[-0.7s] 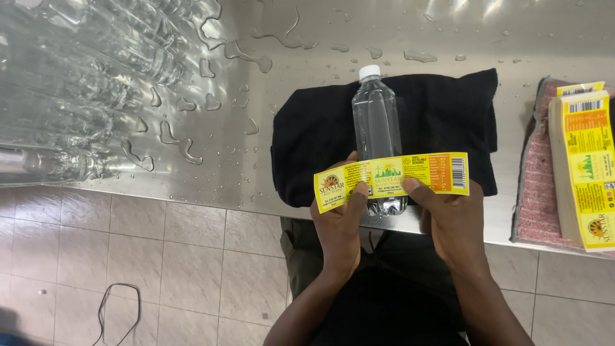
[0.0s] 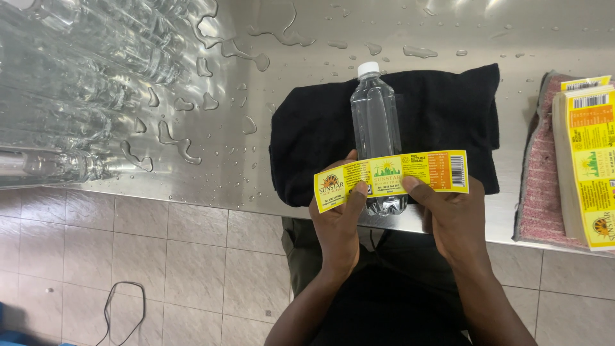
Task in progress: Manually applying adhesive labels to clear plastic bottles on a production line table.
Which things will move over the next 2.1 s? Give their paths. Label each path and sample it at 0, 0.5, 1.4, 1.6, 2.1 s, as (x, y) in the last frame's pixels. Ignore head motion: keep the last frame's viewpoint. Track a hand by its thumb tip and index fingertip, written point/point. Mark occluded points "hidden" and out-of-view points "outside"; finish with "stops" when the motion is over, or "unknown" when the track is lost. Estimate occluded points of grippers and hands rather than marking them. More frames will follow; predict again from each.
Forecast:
clear plastic bottle with white cap: (378, 138) (378, 138) (373, 222) (366, 253) (383, 294)
yellow adhesive label: (388, 176) (387, 175) (429, 246) (432, 270) (421, 326)
left hand: (366, 187)/(349, 164) (367, 183)/(347, 158) (371, 253)/(321, 177) (376, 270)/(319, 205) outside/(347, 217)
right hand: (405, 185)/(418, 160) (402, 175)/(415, 166) (422, 244)/(492, 193) (388, 281)/(431, 272) (433, 319)/(389, 213)

